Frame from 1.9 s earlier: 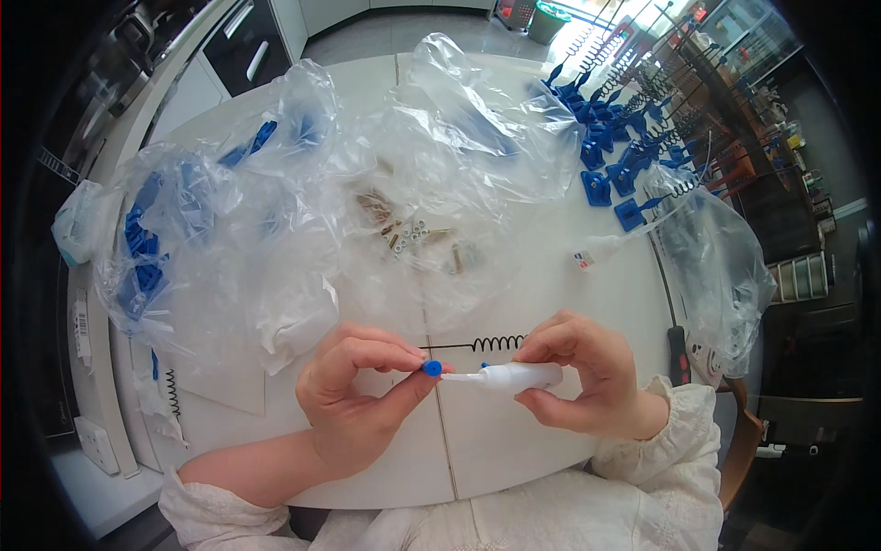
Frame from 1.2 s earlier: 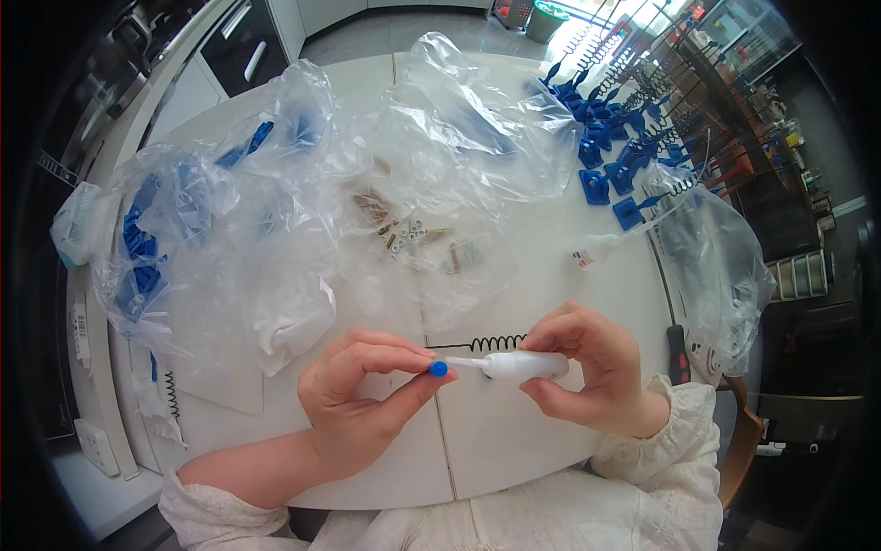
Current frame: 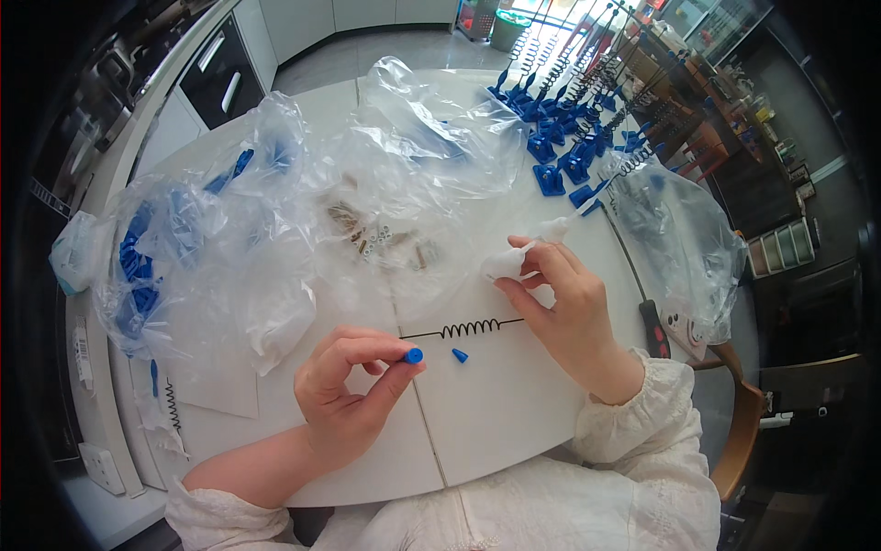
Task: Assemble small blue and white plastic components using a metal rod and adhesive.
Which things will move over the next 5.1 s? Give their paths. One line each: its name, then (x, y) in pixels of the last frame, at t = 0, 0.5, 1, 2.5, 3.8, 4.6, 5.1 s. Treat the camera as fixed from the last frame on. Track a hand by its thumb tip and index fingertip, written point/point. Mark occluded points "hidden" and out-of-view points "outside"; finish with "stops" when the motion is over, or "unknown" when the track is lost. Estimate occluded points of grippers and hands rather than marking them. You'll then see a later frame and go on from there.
blue plastic stem piece: (413, 357) (400, 344) (416, 340) (459, 348) stops
blue plastic cone cap: (460, 355) (460, 355) hidden (476, 343) (469, 337) stops
left hand: (414, 362)/(405, 351) (404, 354)/(393, 344) (411, 358)/(413, 334) (436, 362)/(456, 344) (437, 353)/(460, 336) stops
right hand: (509, 283)/(518, 251) (494, 345)/(501, 317) (481, 367)/(464, 350) (477, 352)/(468, 325) (476, 345)/(464, 323) stops

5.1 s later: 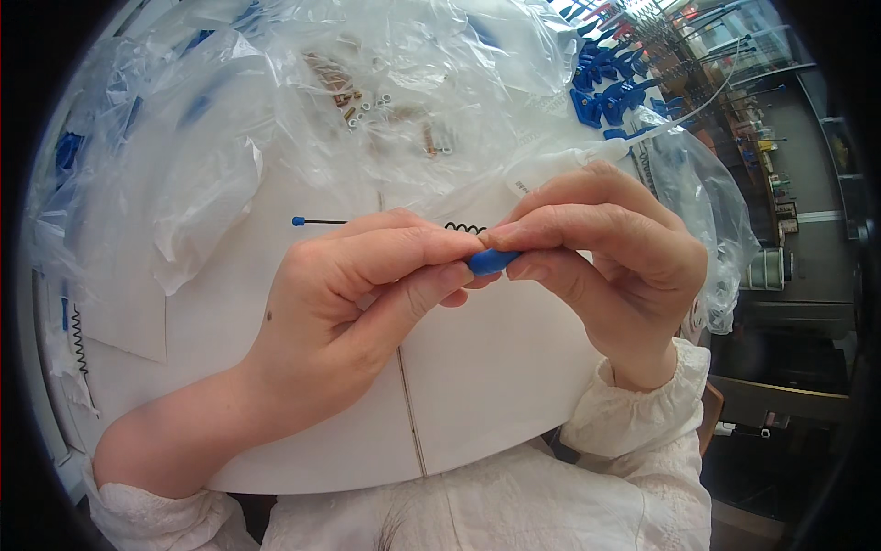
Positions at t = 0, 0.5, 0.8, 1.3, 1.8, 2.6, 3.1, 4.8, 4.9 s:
blue plastic stem piece: (476, 264) (475, 263) (475, 264) (473, 264) (475, 263) (480, 266) (481, 273) (483, 282) (483, 281)
blue plastic cone cap: (500, 259) (499, 258) (498, 258) (497, 258) (498, 258) (509, 257) (516, 266) stops
left hand: (443, 278)/(481, 255) (443, 278)/(478, 256) (445, 278)/(479, 256) (440, 277)/(480, 254) (444, 280)/(484, 252) (448, 282)/(477, 250) (449, 296)/(459, 262) (449, 308)/(457, 285) unknown

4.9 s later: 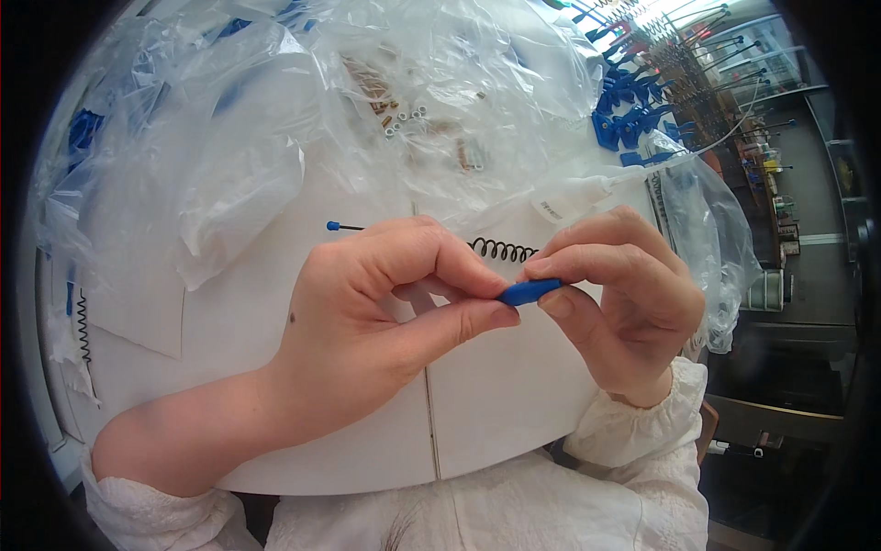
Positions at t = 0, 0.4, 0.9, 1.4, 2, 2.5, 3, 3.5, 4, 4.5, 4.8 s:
blue plastic stem piece: (509, 296) (507, 295) (506, 279) (506, 283) (510, 286) (508, 287) (509, 288) (510, 287) (510, 288) (508, 287) (486, 286)
blue plastic cone cap: (542, 287) (540, 285) (538, 265) (534, 270) (540, 278) (540, 278) (539, 280) (538, 280) (537, 282) (538, 279) (518, 278)
right hand: (541, 296)/(542, 268) (537, 296)/(541, 266) (571, 272)/(557, 235) (533, 280)/(547, 247) (521, 294)/(541, 258) (528, 293)/(542, 258) (532, 297)/(540, 260) (530, 298)/(537, 261) (530, 297)/(535, 261) (531, 287)/(534, 254) (564, 261)/(558, 237)

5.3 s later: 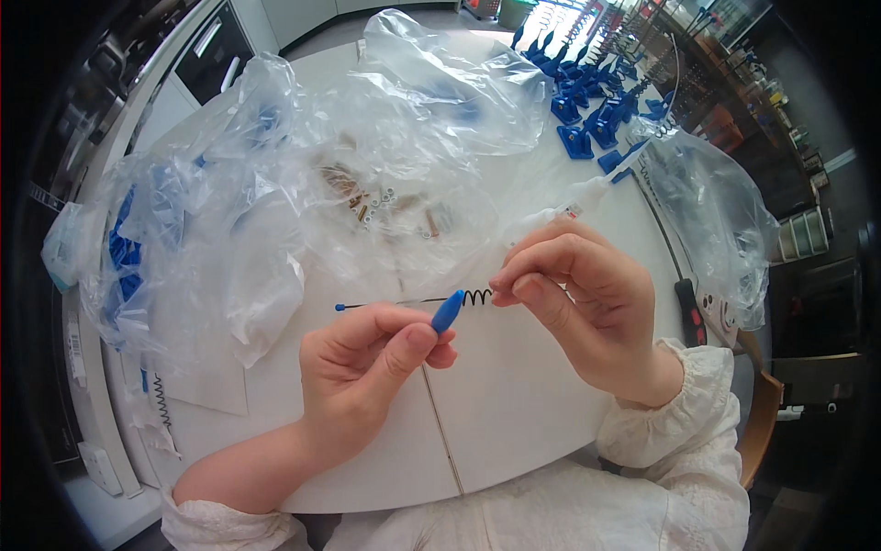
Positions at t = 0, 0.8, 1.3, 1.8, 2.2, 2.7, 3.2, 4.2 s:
blue plastic stem piece: (442, 321) (424, 355) (427, 361) (429, 346) (425, 345) (429, 346) (427, 357) (428, 370)
blue plastic cone cap: (454, 300) (438, 335) (452, 339) (455, 331) (454, 332) (461, 336) (462, 344) (462, 350)
left hand: (423, 337)/(437, 327) (405, 355)/(418, 369) (405, 351)/(421, 378) (399, 338)/(417, 375) (390, 338)/(411, 385) (397, 339)/(408, 379) (418, 360)/(414, 382) (433, 377)/(421, 380)
right hand: (514, 287)/(507, 281) (493, 318)/(465, 292) (477, 339)/(462, 311) (479, 331)/(478, 323) (480, 331)/(477, 327) (475, 351)/(468, 319) (481, 349)/(481, 327) (484, 351)/(483, 340)

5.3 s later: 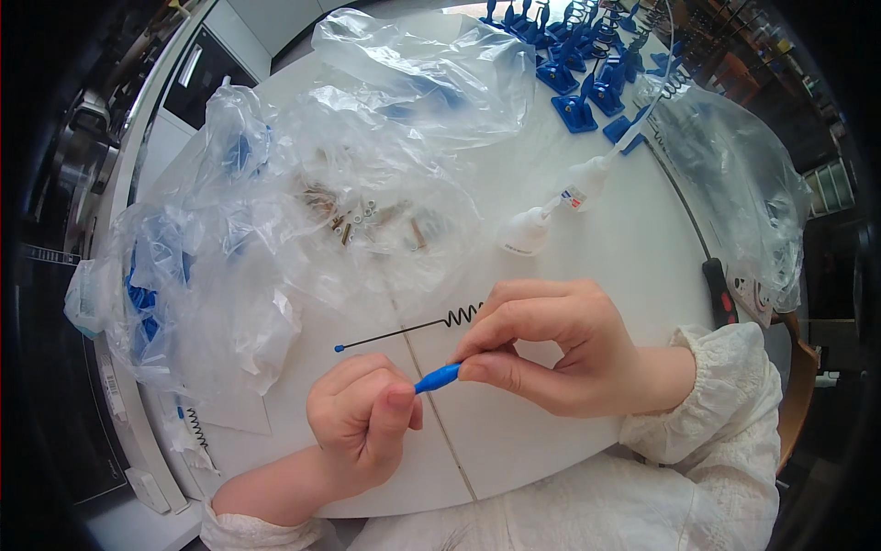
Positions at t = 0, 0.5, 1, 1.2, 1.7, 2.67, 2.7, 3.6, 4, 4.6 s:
left hand: (411, 383)/(407, 418) (378, 360)/(394, 418) (397, 373)/(409, 395) (400, 381)/(405, 397) (406, 389)/(405, 400) (403, 391)/(403, 395) (403, 391)/(403, 394) (408, 385)/(404, 378) (410, 379)/(403, 372) (417, 376)/(412, 363)

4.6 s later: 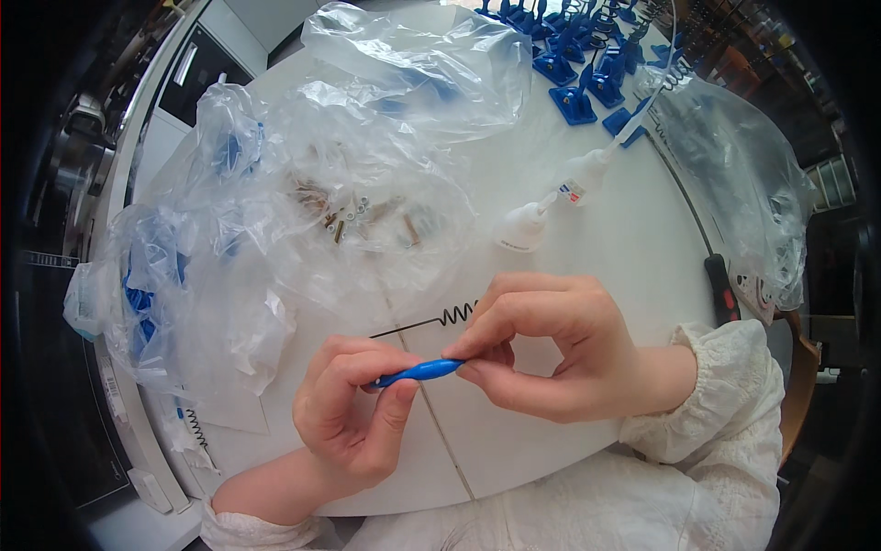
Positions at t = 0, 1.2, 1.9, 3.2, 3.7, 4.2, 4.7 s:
blue plastic stem piece: (412, 373) (440, 374) (446, 377) (447, 375) (450, 383) (439, 373) (403, 348)
blue plastic cone cap: (446, 365) (464, 356) (472, 362) (477, 362) (482, 373) (468, 359) (418, 336)
left hand: (412, 377)/(406, 364) (441, 385)/(431, 372) (442, 381)/(433, 372) (440, 384)/(433, 371) (441, 388)/(433, 375) (437, 383)/(431, 366) (403, 361)/(414, 338)
right hand: (481, 370)/(460, 360) (477, 356)/(469, 342) (479, 372)/(461, 343) (496, 354)/(480, 295) (473, 393)/(460, 364) (478, 380)/(466, 341) (521, 331)/(527, 291)

